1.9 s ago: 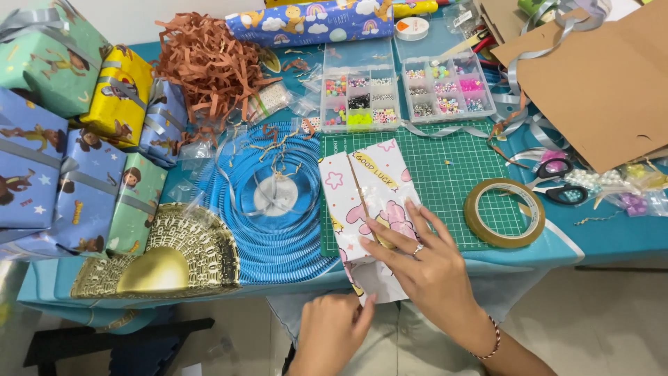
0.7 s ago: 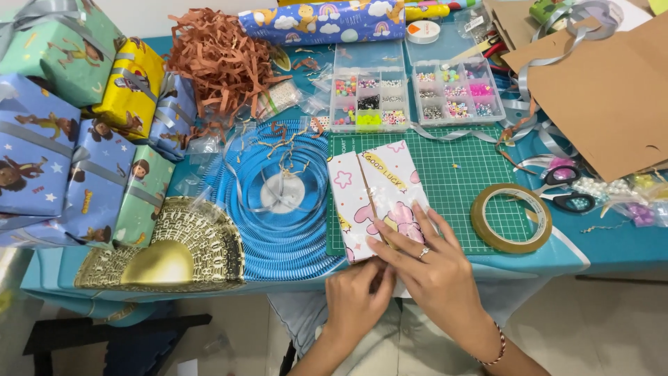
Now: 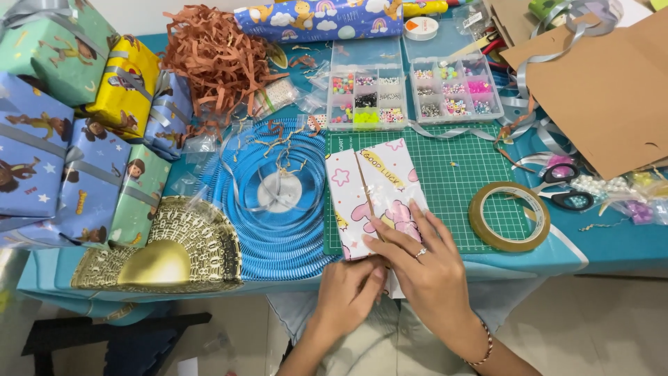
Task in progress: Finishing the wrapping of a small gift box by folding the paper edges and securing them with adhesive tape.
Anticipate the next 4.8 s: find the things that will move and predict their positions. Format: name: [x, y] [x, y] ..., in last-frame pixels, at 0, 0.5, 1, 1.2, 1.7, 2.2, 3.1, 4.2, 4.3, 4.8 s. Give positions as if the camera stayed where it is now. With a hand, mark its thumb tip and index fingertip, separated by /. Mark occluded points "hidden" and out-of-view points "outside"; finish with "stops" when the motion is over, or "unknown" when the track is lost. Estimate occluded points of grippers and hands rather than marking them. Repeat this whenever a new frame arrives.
gift box in white and pink cartoon paper: [376, 203] [379, 203] [379, 204] [379, 205] [356, 192] [363, 195] [361, 193] stops
left hand: [377, 268]/[374, 292] [379, 252]/[389, 235] [382, 256]/[396, 244] [383, 253]/[397, 242] [355, 234]/[364, 227] [366, 251]/[383, 232] [368, 234]/[374, 233] [380, 245]/[372, 231] [379, 244]/[374, 229] [375, 235]/[376, 228]
right hand: [386, 250]/[370, 237] [390, 247]/[395, 220] [433, 250]/[438, 253] [432, 249]/[441, 257] [393, 286]/[410, 222] [412, 238]/[428, 250] [397, 251]/[414, 266] [393, 261]/[378, 247] [394, 260]/[380, 246] [393, 228]/[391, 205]

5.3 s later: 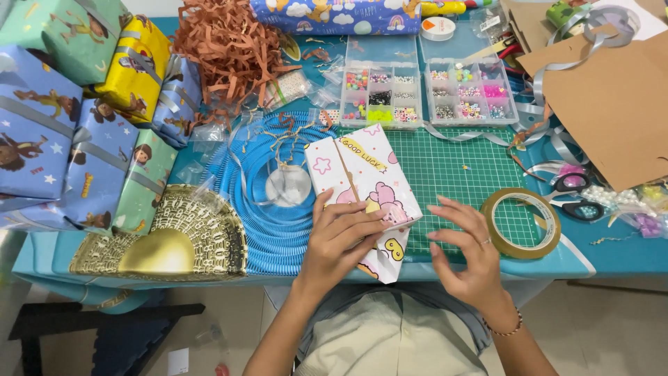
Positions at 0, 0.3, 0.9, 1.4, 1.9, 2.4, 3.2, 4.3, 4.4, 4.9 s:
gift box in white and pink cartoon paper: [362, 188] [362, 186] [369, 188] [371, 190] [376, 192] [393, 200] [412, 214] stops
left hand: [383, 229]/[387, 225] [379, 228]/[383, 219] [387, 232]/[390, 220] [385, 236]/[385, 222] [390, 264]/[379, 236] [399, 272]/[393, 261] [411, 272]/[403, 262] [406, 272]/[408, 264] stops
right hand: [426, 240]/[424, 232] [400, 249]/[391, 238] [399, 249]/[390, 249] [403, 257]/[385, 252] [408, 238]/[395, 242] [420, 264]/[406, 263] [432, 273]/[430, 269] [427, 275]/[425, 272] [426, 277]/[425, 271] [429, 269]/[428, 273]

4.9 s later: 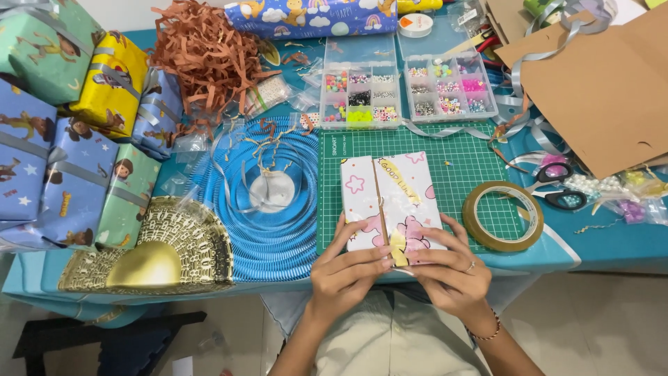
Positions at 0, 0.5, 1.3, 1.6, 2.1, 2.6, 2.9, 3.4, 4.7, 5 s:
gift box in white and pink cartoon paper: [391, 211] [390, 210] [387, 205] [376, 203] [366, 202] [375, 205] [378, 196] [366, 192] stops
roll of yellowish adhesive tape: [503, 215] [503, 215] [503, 215] [503, 215] [503, 215] [503, 215] [503, 215] [493, 236] [421, 269] [415, 281]
black-handled scissors: [547, 186] [547, 186] [547, 186] [547, 186] [556, 191] [604, 174] [629, 181] [526, 215] [507, 319] [512, 319]
left hand: [384, 264]/[389, 263] [382, 261]/[387, 254] [391, 261]/[384, 250] [370, 248]/[363, 237] [361, 246]/[356, 234] [374, 253]/[372, 242] [377, 245]/[381, 240] [369, 240]/[369, 230] [397, 297]/[385, 251] [435, 346]/[415, 256]
right hand: [409, 265]/[408, 269] [404, 265]/[398, 265] [501, 228]/[483, 218] [559, 187]/[545, 167] [578, 207]/[569, 183] [613, 181]/[626, 165] [585, 190]/[594, 180] [514, 221]/[524, 213] [441, 302]/[435, 288] [462, 323]/[425, 300]

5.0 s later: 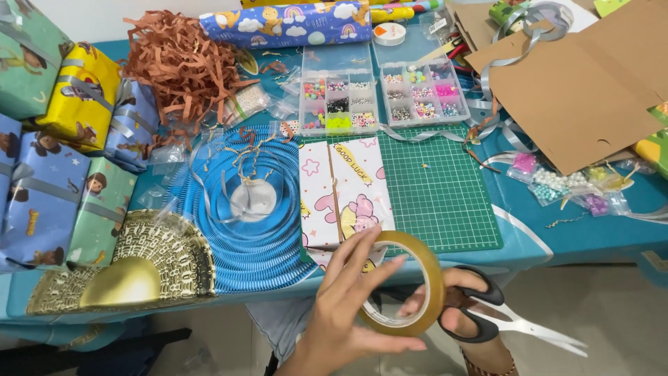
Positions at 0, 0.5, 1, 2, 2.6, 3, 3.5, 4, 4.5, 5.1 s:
roll of yellowish adhesive tape: [400, 283] [415, 295] [431, 266] [410, 264] [423, 297] [408, 283] [393, 298] [401, 288] stops
black-handled scissors: [494, 314] [496, 291] [505, 272] [441, 251] [493, 273] [494, 303] [487, 305] [488, 314] [488, 310] [481, 310]
left hand: [422, 346]/[399, 258] [379, 324]/[415, 261] [357, 300]/[420, 290] [393, 279]/[395, 236] [390, 333]/[403, 312] [391, 310]/[396, 303] [371, 321]/[377, 320] [390, 309]/[388, 308] [399, 300]/[386, 313] [392, 304]/[374, 307]
right hand: [448, 321]/[412, 301] [443, 258]/[436, 249] [450, 238]/[440, 228] [408, 270]/[393, 268] [435, 265]/[425, 253] [448, 275]/[431, 261] [425, 285]/[416, 260] [430, 284]/[420, 270] [433, 293]/[422, 272] [432, 296]/[419, 272]

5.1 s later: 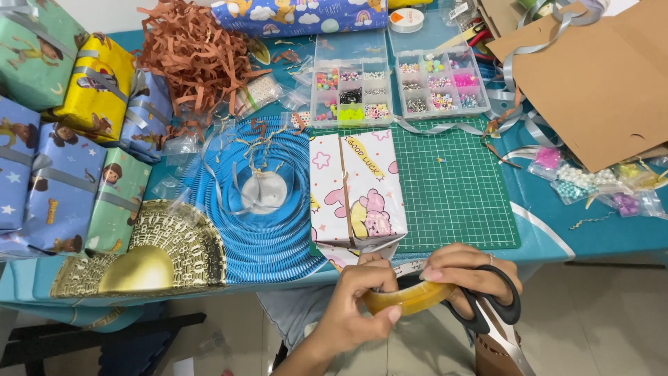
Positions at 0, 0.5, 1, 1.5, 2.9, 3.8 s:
roll of yellowish adhesive tape: [409, 292] [410, 292] [424, 296] [416, 291] [406, 319] [407, 324]
black-handled scissors: [495, 317] [494, 314] [511, 314] [504, 314] [486, 313] [485, 310]
left hand: [401, 307]/[382, 308] [401, 308]/[382, 308] [396, 299]/[403, 279] [397, 284]/[396, 292] [407, 334]/[416, 308] [404, 319]/[413, 300]
right hand: [443, 298]/[430, 273] [441, 291]/[429, 272] [457, 287]/[438, 268] [441, 281]/[426, 267] [434, 298]/[423, 279] [430, 295]/[414, 281]

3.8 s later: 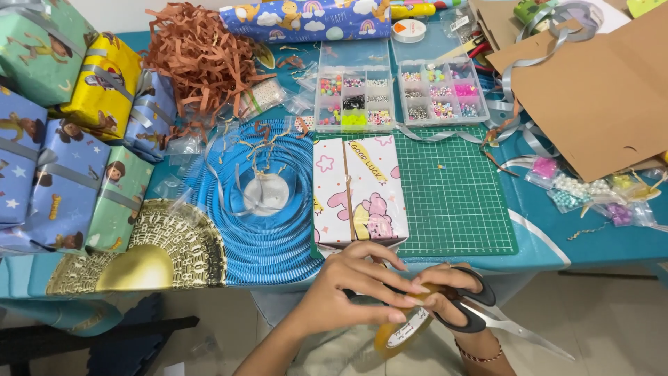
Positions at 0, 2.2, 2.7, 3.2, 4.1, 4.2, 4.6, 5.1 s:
roll of yellowish adhesive tape: [406, 325] [397, 326] [440, 292] [459, 260] [461, 220] [464, 211] [458, 194] [452, 185]
black-handled scissors: [482, 312] [496, 309] [545, 284] [518, 267] [514, 224] [514, 216] [509, 199] [502, 194]
left hand: [404, 318]/[413, 300] [445, 304]/[433, 263] [490, 279]/[485, 226] [494, 245]/[493, 196] [513, 193]/[520, 145] [511, 178]/[518, 130] [517, 153]/[515, 112] [457, 147]/[433, 112]
right hand: [428, 297]/[412, 284] [455, 268]/[479, 272] [489, 260]/[490, 223] [493, 300]/[547, 272] [494, 246]/[565, 247] [494, 234]/[563, 238] [488, 222]/[553, 218] [508, 193]/[506, 185]

